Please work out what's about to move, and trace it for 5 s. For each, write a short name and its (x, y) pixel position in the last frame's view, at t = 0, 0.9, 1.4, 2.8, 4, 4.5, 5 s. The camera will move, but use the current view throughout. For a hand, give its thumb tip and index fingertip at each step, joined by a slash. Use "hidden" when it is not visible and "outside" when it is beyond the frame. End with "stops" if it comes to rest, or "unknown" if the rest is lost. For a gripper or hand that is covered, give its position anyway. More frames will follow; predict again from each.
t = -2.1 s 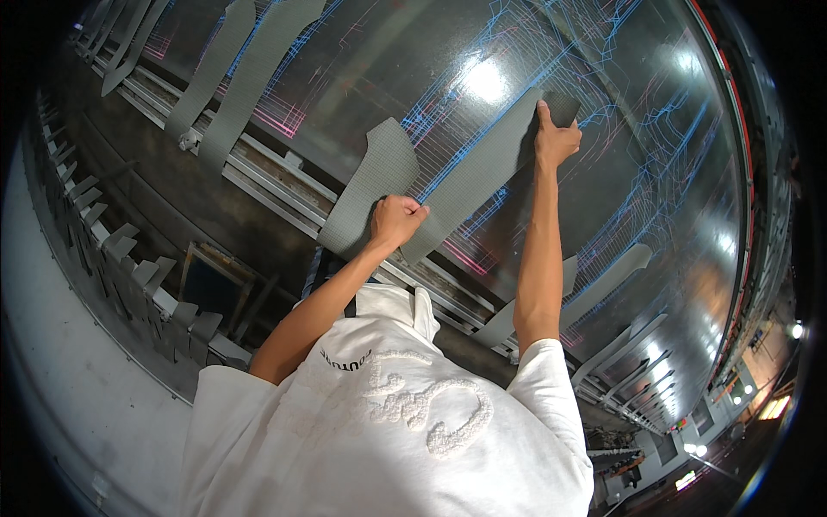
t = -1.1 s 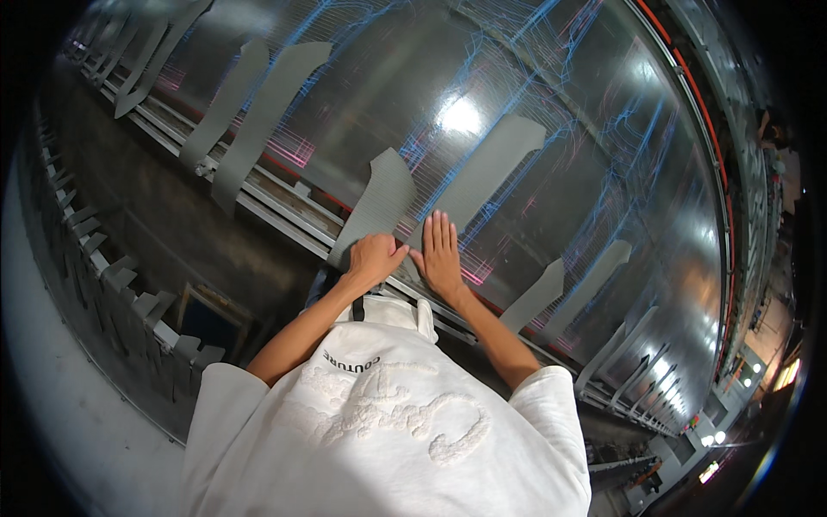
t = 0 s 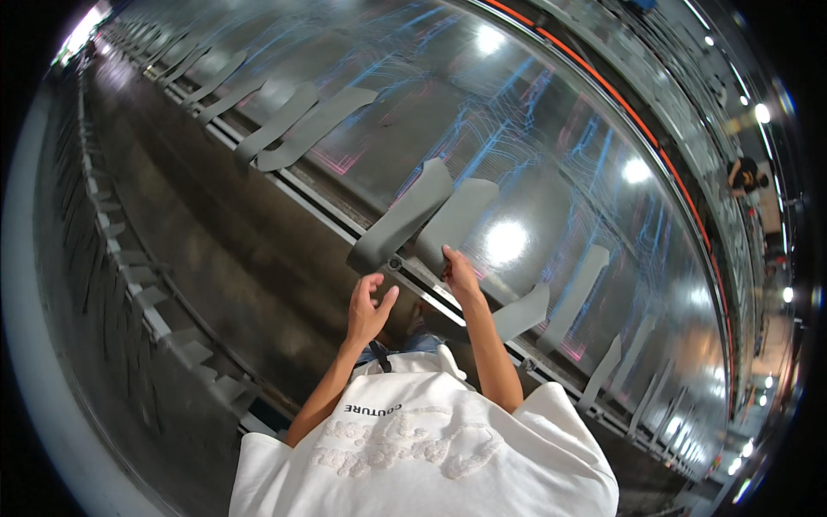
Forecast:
long gray fabric piece: (452, 222) (474, 207) (469, 205) (470, 206) (462, 216) (469, 201) (469, 204)
short gray fabric piece: (403, 216) (403, 216) (403, 216) (403, 216) (390, 195) stops
left hand: (394, 289)/(383, 281) (436, 242)/(426, 243) (433, 240)/(423, 246) (437, 239)/(425, 245) (362, 204)/(351, 213) (427, 241)/(419, 243) (425, 244)/(418, 247)
right hand: (444, 247)/(444, 257) (507, 168)/(510, 178) (496, 170)/(502, 179) stops

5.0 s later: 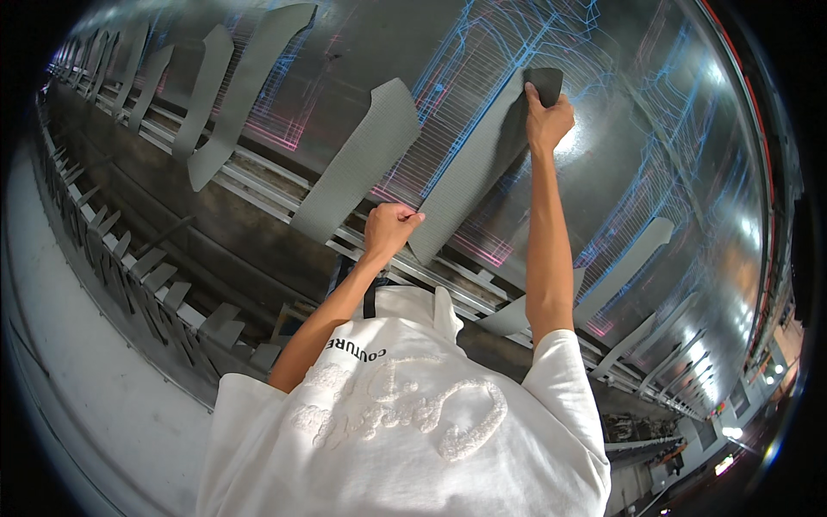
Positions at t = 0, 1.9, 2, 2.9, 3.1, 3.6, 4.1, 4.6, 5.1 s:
long gray fabric piece: (481, 165) (498, 144) (499, 143) (499, 154) stops
long gray fabric piece: (246, 90) (246, 90) (246, 90) (246, 90) (249, 87) (168, 127) (164, 113) (246, 73) (276, 53)
left hand: (422, 216)/(415, 216) (427, 205)/(412, 203) (427, 204)/(413, 203) (261, 223)/(263, 225) (213, 232)/(217, 234) (169, 188)/(190, 190) (160, 192)/(167, 183) (235, 125)/(240, 130) (252, 104)/(253, 115)
right hand: (528, 86)/(539, 97) (443, 194)/(462, 156) (437, 205)/(453, 167) (271, 176)/(291, 153) (251, 128)/(266, 132) (184, 149)/(192, 146) (224, 66)/(221, 59) outside outside

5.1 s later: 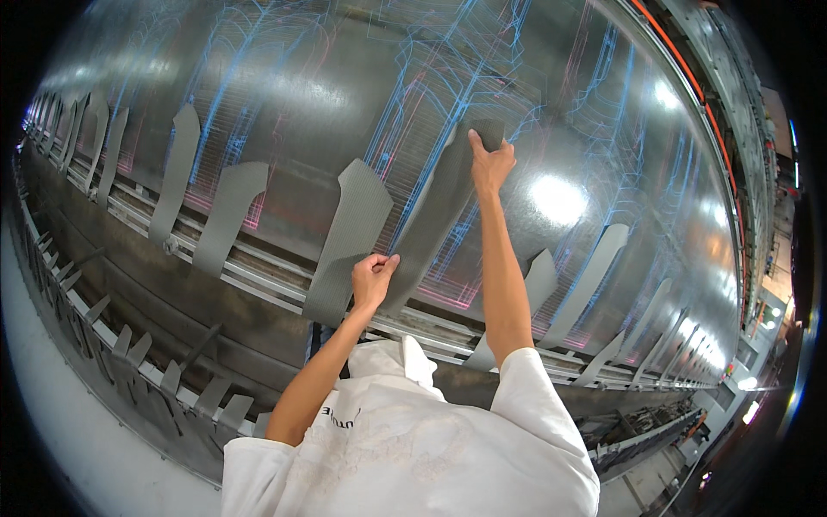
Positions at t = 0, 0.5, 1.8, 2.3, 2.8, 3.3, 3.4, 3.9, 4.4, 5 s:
long gray fabric piece: (437, 213) (434, 216) (433, 221) (432, 221) (450, 179) (442, 204) stops
long gray fabric piece: (227, 213) (227, 213) (227, 213) (227, 213) (227, 213) (227, 213) (227, 213) (241, 213) (157, 254) (206, 159)
left hand: (397, 258)/(391, 265) (398, 259)/(391, 268) (396, 265)/(390, 275) (396, 264)/(388, 276) (394, 273)/(381, 282) (336, 274)/(324, 282) (322, 273)/(311, 281) (199, 283)/(202, 290) (162, 246)/(170, 229) (188, 210)/(191, 216)
right hand: (472, 134)/(483, 141) (468, 134)/(482, 141) (470, 133)/(487, 137) (471, 130)/(513, 120) (403, 245)/(414, 207) (389, 283)/(389, 258) (392, 275)/(391, 251) (253, 222)/(274, 229) (183, 231)/(186, 220) (241, 102)/(269, 109)

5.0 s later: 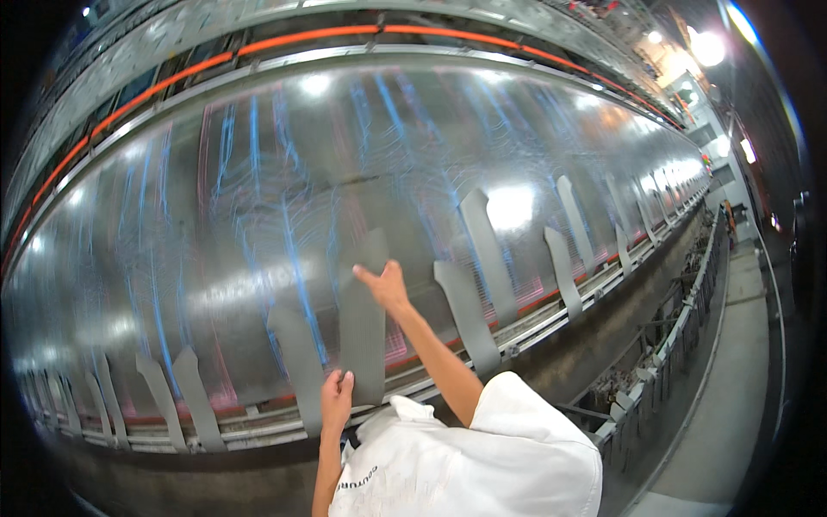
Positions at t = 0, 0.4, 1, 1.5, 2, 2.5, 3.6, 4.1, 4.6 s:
long gray fabric piece: (363, 317) (349, 322) (333, 312) (329, 311) (331, 313) stops
short gray fabric piece: (300, 364) (300, 364) (300, 364) (300, 364) (300, 364) (300, 364) (280, 365) (272, 358) (272, 358)
left hand: (351, 374)/(352, 380) (351, 373)/(355, 378) (335, 357)/(341, 365) (333, 356)/(340, 365) (336, 364)/(342, 374) (338, 367)/(343, 379) (279, 393)/(273, 399) (336, 374)/(335, 379) (337, 374)/(335, 379)
right hand: (356, 269)/(369, 267) (336, 263)/(348, 259) (316, 253)/(338, 238) (314, 252)/(331, 244) (314, 252)/(333, 239) (315, 250)/(335, 237) (313, 253)/(331, 239) stops

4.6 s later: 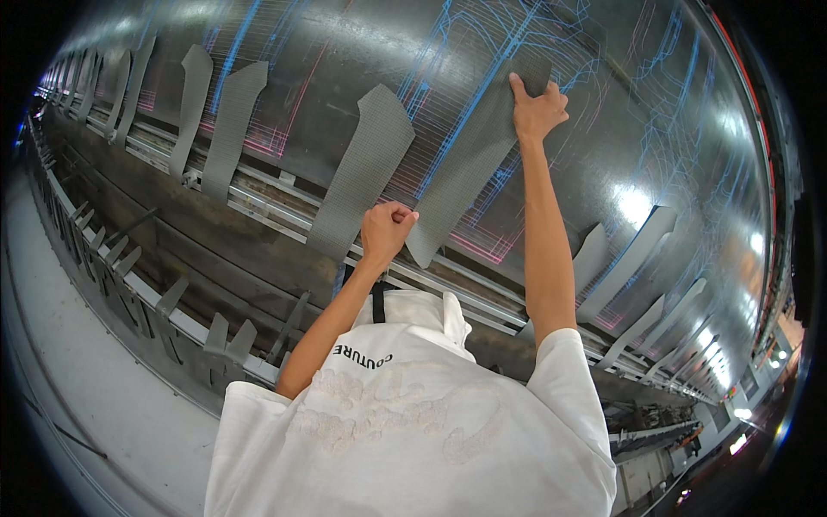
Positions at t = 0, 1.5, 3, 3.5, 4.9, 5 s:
long gray fabric piece: (470, 162) (488, 138) stops
long gray fabric piece: (231, 128) (231, 128) (245, 106) (263, 69) stops
left hand: (416, 215)/(409, 216) (358, 225)/(347, 228) (202, 160)/(212, 158) (231, 122)/(235, 129) stops
right hand: (511, 77)/(535, 87) (430, 230)/(427, 193) (262, 24)/(290, 18) outside outside outside

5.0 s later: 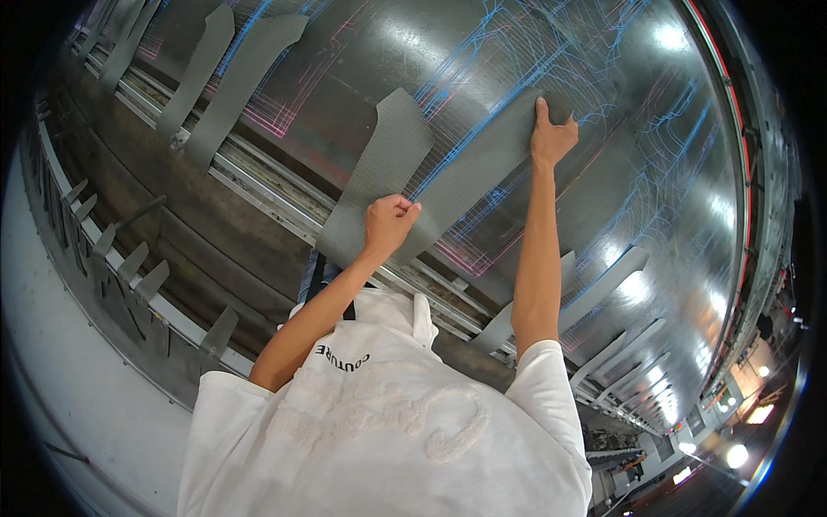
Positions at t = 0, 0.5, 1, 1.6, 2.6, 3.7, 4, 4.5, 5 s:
long gray fabric piece: (476, 174) (476, 174) (476, 174) (476, 174) (491, 155) (480, 164) stops
long gray fabric piece: (239, 87) (239, 87) (239, 87) (239, 87) (239, 87) (234, 99) (184, 155) (252, 60) (279, 37)
left hand: (420, 205)/(411, 210) (420, 207)/(411, 211) (420, 206)/(412, 211) (420, 206)/(412, 212) (397, 226)/(380, 233) (166, 187)/(171, 185) (175, 170)/(187, 166) (211, 111)/(217, 117) (240, 88)/(238, 94)
right hand: (541, 100)/(553, 104) (541, 100)/(551, 104) (542, 100)/(550, 104) (540, 100)/(563, 102) (404, 235)/(412, 204) (238, 104)/(248, 114) (192, 145)/(202, 129) outside outside

